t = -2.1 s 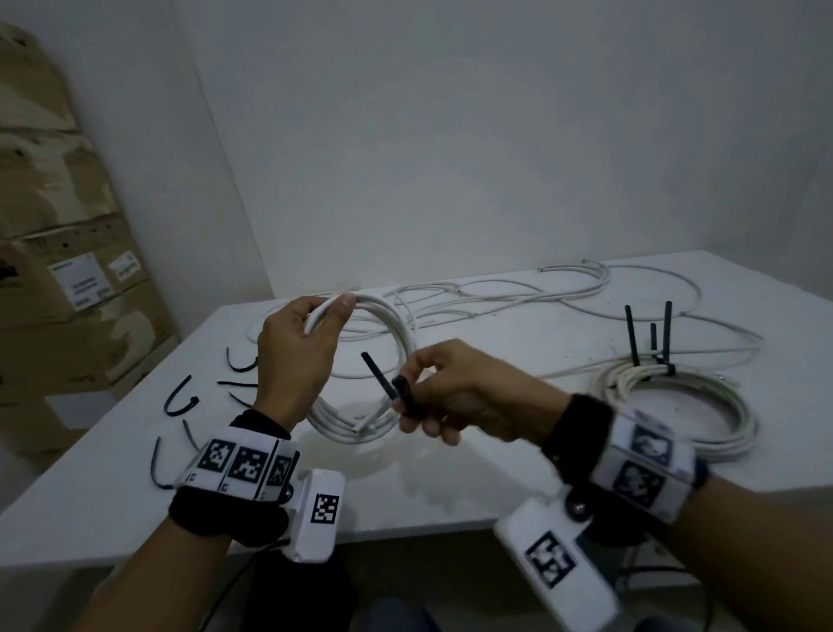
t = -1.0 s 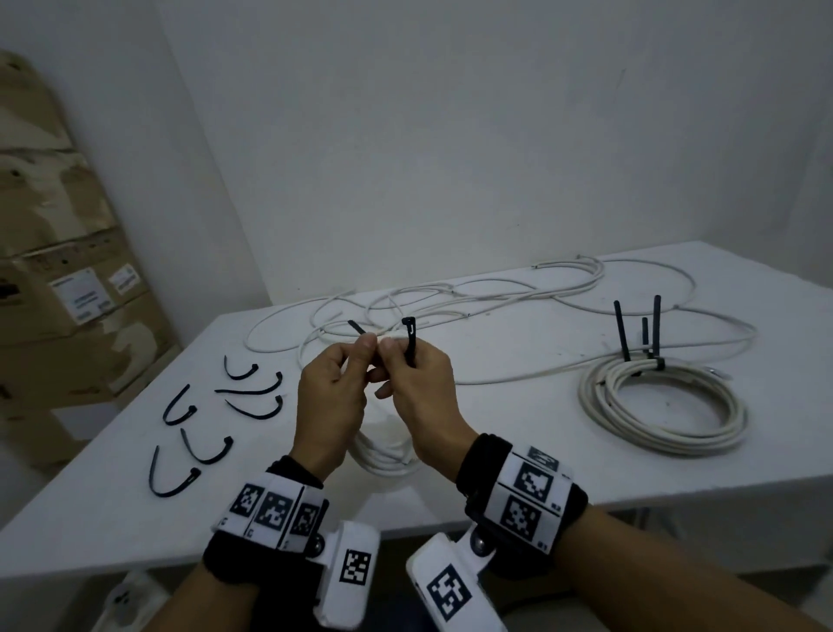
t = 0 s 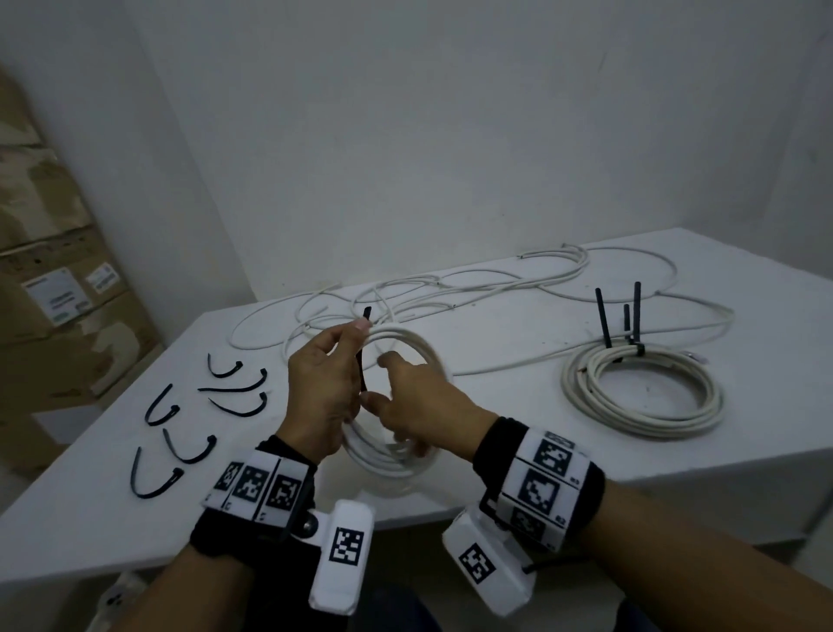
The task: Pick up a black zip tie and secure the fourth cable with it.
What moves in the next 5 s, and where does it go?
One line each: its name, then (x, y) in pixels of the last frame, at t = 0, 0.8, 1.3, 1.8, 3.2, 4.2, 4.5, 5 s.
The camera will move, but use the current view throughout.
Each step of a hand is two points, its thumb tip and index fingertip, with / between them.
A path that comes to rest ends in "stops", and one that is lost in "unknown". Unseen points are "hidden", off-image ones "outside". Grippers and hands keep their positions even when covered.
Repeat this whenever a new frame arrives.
white cable coil: (391, 464) (366, 446) (390, 392) (400, 389) (427, 429) (450, 451) (448, 444) (463, 457)
black zip tie: (362, 358) (354, 336) (402, 312) (412, 328) (431, 327) (430, 284) (428, 264) (452, 270)
left hand: (361, 319)/(367, 324) (348, 302)/(350, 307) (386, 297)/(391, 301) (397, 303)/(403, 301) (421, 297)/(434, 312) (431, 284)/(429, 265) (435, 285)/(442, 271) (453, 301)/(459, 286)
right hand: (363, 389)/(377, 363) (377, 364)/(374, 358) (408, 283)/(411, 263) (421, 299)/(408, 285) (424, 285)/(420, 290) (413, 244)/(424, 253) (419, 212)/(431, 225) (445, 231)/(455, 245)

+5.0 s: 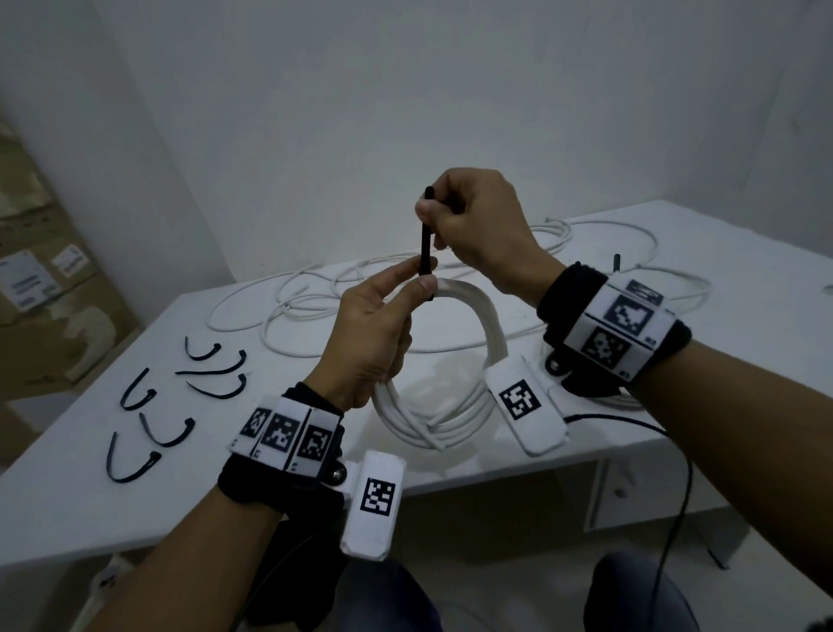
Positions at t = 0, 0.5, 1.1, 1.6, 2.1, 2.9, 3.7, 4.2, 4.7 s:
white cable coil: (439, 431) (431, 417) (435, 426) (431, 423) (439, 429) (489, 403) (498, 420) stops
black zip tie: (426, 242) (409, 226) (414, 235) (414, 258) (429, 244) (458, 309) (477, 331) stops
left hand: (427, 275)/(434, 260) (408, 263)/(417, 260) (418, 268)/(423, 286) (421, 298)/(424, 326) (433, 266)/(436, 301) (462, 286)/(452, 320) (497, 434)/(489, 415) (493, 441)/(494, 393) (404, 318)/(412, 302)
right hand: (418, 202)/(429, 216) (402, 229)/(405, 247) (408, 237)/(420, 261) (406, 264)/(423, 280) (425, 251)/(439, 269) (515, 323)/(494, 319) (501, 431)/(511, 413) (509, 428)/(499, 391) (532, 308)/(509, 312)

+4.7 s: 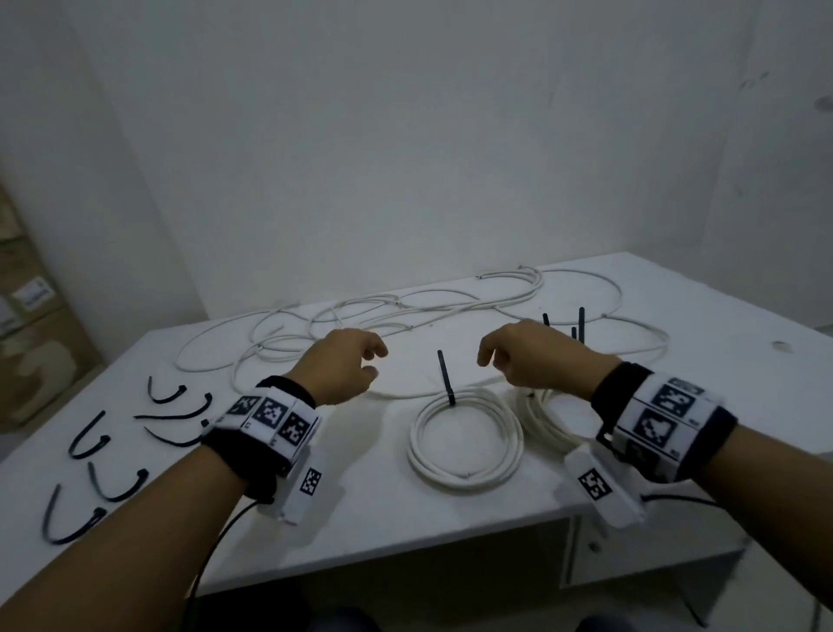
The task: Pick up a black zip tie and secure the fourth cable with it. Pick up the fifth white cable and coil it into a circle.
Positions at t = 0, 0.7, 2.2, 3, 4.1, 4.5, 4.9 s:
white cable: (475, 384) (419, 265) (476, 365) (481, 334) (443, 353) (386, 315) (349, 331)
left hand: (376, 366)/(385, 350) (361, 262)/(359, 269) (425, 243)/(427, 267) (438, 218)/(438, 242) (390, 258)/(391, 270) (340, 218)/(346, 228) (304, 216)/(313, 227)
right hand: (501, 360)/(480, 363) (521, 293)/(524, 298) (439, 252)/(457, 266) (460, 223)/(458, 211) (426, 240)/(437, 263) (436, 240)/(449, 263) (374, 364)/(367, 386)

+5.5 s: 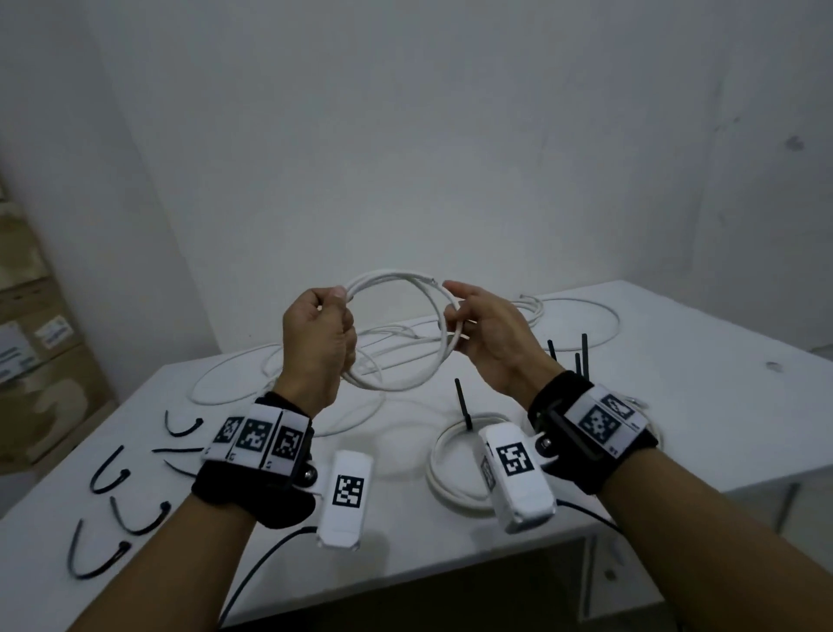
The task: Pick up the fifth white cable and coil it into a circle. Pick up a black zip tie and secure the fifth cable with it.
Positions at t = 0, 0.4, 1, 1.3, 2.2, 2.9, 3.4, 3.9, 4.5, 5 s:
white cable: (401, 387) (422, 399) (445, 401) (458, 405) (425, 410) (418, 428) (338, 504) (181, 567) (184, 557) (367, 480)
black zip tie: (181, 472) (181, 472) (181, 472) (181, 472) (181, 472) (181, 472) (181, 472) (181, 472) (227, 457) (364, 411)
left hand: (337, 289)/(343, 301) (368, 295)/(372, 311) (402, 298)/(405, 313) (409, 304)/(414, 303) (385, 309)/(377, 314) (373, 364)/(390, 369) (313, 378)/(309, 391) (166, 428)/(149, 443) (174, 426)/(159, 438) (357, 357)/(336, 368)
right hand: (456, 314)/(441, 291) (460, 266)/(438, 293) (474, 294)/(452, 304) (476, 289)/(455, 298) (423, 287)/(419, 307) (415, 302)/(415, 320) (337, 369)/(333, 395) (250, 422)/(247, 431) (268, 448)/(264, 455) (409, 428)/(406, 430)

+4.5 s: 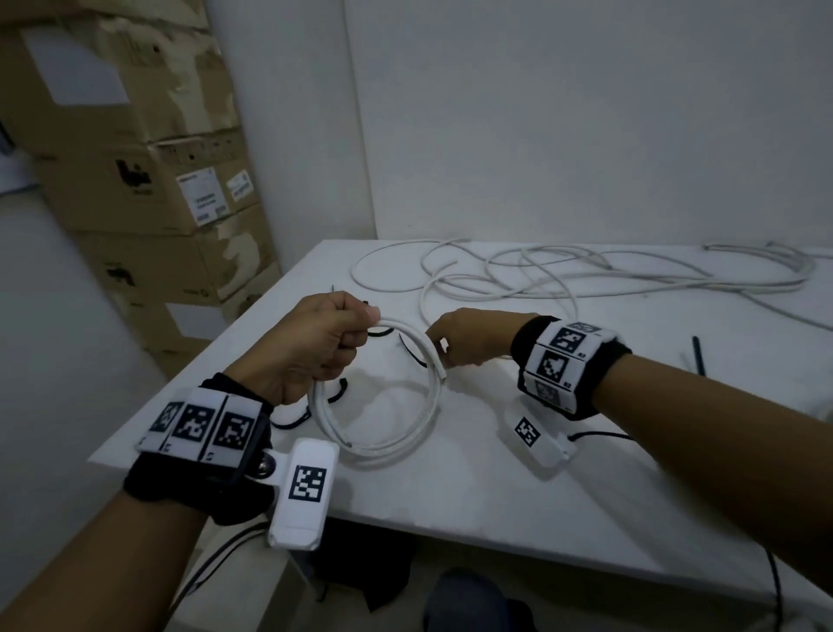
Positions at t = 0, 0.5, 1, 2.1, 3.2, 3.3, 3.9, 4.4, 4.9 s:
white cable: (377, 451) (617, 448) outside outside outside outside outside outside (823, 500)
black zip tie: (419, 358) (734, 376) outside outside outside outside outside outside outside
left hand: (374, 310)/(363, 320) (629, 281)/(614, 290) outside outside outside outside outside outside outside
right hand: (448, 357)/(442, 362) (738, 410)/(733, 411) outside outside outside outside outside outside outside

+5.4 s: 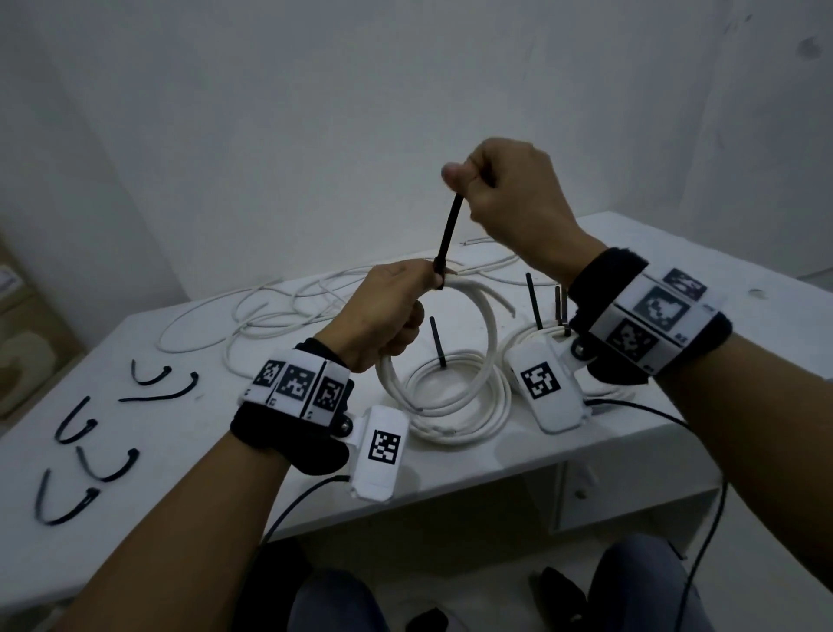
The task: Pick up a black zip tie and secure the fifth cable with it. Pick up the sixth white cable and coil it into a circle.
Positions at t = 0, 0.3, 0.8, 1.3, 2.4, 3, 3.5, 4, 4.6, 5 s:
white cable: (439, 409) (446, 415) (457, 425) (460, 417) (454, 412) (463, 407) (555, 390) (579, 396) (572, 395) hidden
black zip tie: (448, 238) (451, 247) (449, 243) (455, 238) (410, 236) (423, 242) (507, 264) (548, 292) (549, 296) hidden
left hand: (434, 275)/(446, 290) (444, 286)/(466, 264) (453, 272)/(461, 291) (468, 267)/(466, 297) (430, 269)/(421, 281) (441, 259)/(441, 283) (511, 342)/(501, 317) (528, 343)/(535, 343) (507, 300)/(492, 304) (329, 348)/(331, 338)
right hand: (446, 165)/(469, 188) (437, 177)/(458, 198) (456, 153)/(462, 195) (445, 237)/(458, 251) (485, 307)/(508, 313) (502, 311)/(498, 317) (592, 302)/(588, 307) (619, 328)/(622, 335) (576, 290)/(583, 287) (401, 304)/(400, 302)

